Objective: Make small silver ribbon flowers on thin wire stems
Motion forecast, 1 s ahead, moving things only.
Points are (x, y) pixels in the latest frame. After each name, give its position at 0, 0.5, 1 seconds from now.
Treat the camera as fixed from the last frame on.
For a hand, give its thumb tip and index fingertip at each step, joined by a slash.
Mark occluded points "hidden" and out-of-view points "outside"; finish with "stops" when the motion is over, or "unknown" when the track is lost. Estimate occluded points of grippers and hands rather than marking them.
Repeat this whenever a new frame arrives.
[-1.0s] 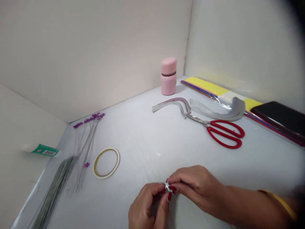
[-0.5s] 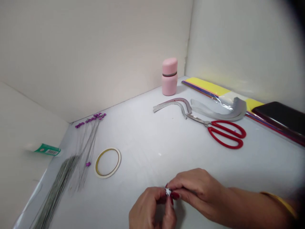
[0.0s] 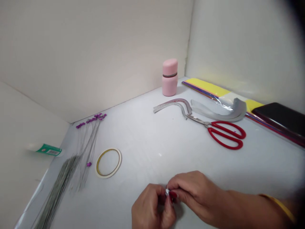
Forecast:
right hand: (176, 192)/(169, 197) (171, 193)/(170, 195) (171, 187)/(167, 194)

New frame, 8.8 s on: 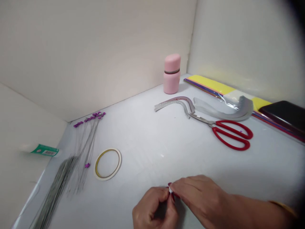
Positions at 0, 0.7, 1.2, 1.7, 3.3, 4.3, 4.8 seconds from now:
left hand: (168, 194)/(174, 199) (167, 196)/(169, 189) unknown
right hand: (191, 193)/(173, 196) (179, 189)/(169, 189) (181, 190)/(171, 194) (185, 193)/(170, 195) (179, 189)/(169, 192) (178, 195)/(170, 200) (176, 202)/(169, 193)

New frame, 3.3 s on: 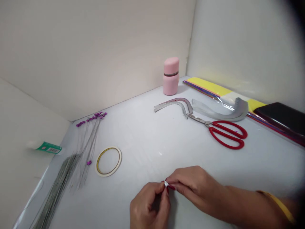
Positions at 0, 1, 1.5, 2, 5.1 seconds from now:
right hand: (175, 183)/(167, 187) (174, 189)/(167, 194) (172, 194)/(166, 187) (168, 192)/(168, 186) outside/(51, 223)

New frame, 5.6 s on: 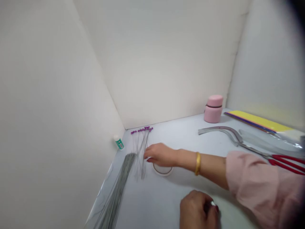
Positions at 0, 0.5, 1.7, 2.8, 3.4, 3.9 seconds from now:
small silver ribbon flower: (213, 204) (222, 207) (220, 202) (222, 196) (224, 199) (215, 201)
thin roll of white tape: (163, 168) (168, 162) (217, 164) (219, 162) stops
left hand: (213, 213)/(220, 208) (215, 211)/(224, 209) (216, 206)/(221, 201) (220, 202)/(223, 197) (221, 205)/(226, 198) (207, 194)/(208, 188)
right hand: (150, 162)/(147, 163) (176, 170)/(176, 173) (227, 178)/(225, 180) (227, 198)/(222, 201) (226, 194)/(228, 208) (220, 203)/(214, 202)

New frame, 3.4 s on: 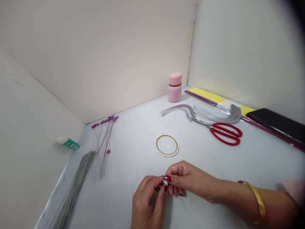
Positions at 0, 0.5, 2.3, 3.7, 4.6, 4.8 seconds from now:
small silver ribbon flower: (165, 182) (163, 181) (164, 183) (164, 183) (168, 188) (171, 191)
thin roll of white tape: (167, 145) (167, 145) (171, 174) (177, 160) (177, 163) (178, 166)
left hand: (163, 188)/(167, 180) (153, 181)/(156, 173) (147, 180)/(147, 178) (144, 189)/(147, 182) (166, 192)/(168, 188) (168, 195)/(172, 191)
right hand: (165, 179)/(168, 189) (166, 182)/(162, 182) (183, 154)/(182, 161) (193, 182)/(188, 187) (172, 182)/(174, 188) (172, 190)/(175, 195)

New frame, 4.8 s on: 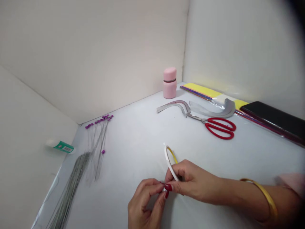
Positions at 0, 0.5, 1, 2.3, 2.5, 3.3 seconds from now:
small silver ribbon flower: (165, 189) (163, 187) hidden (160, 184) (161, 184) (163, 186)
thin roll of white tape: (172, 163) (174, 165) (173, 156) (168, 170) stops
right hand: (166, 188)/(169, 193) (164, 186)/(170, 189) (168, 169)/(174, 177) (170, 187)/(179, 196) stops

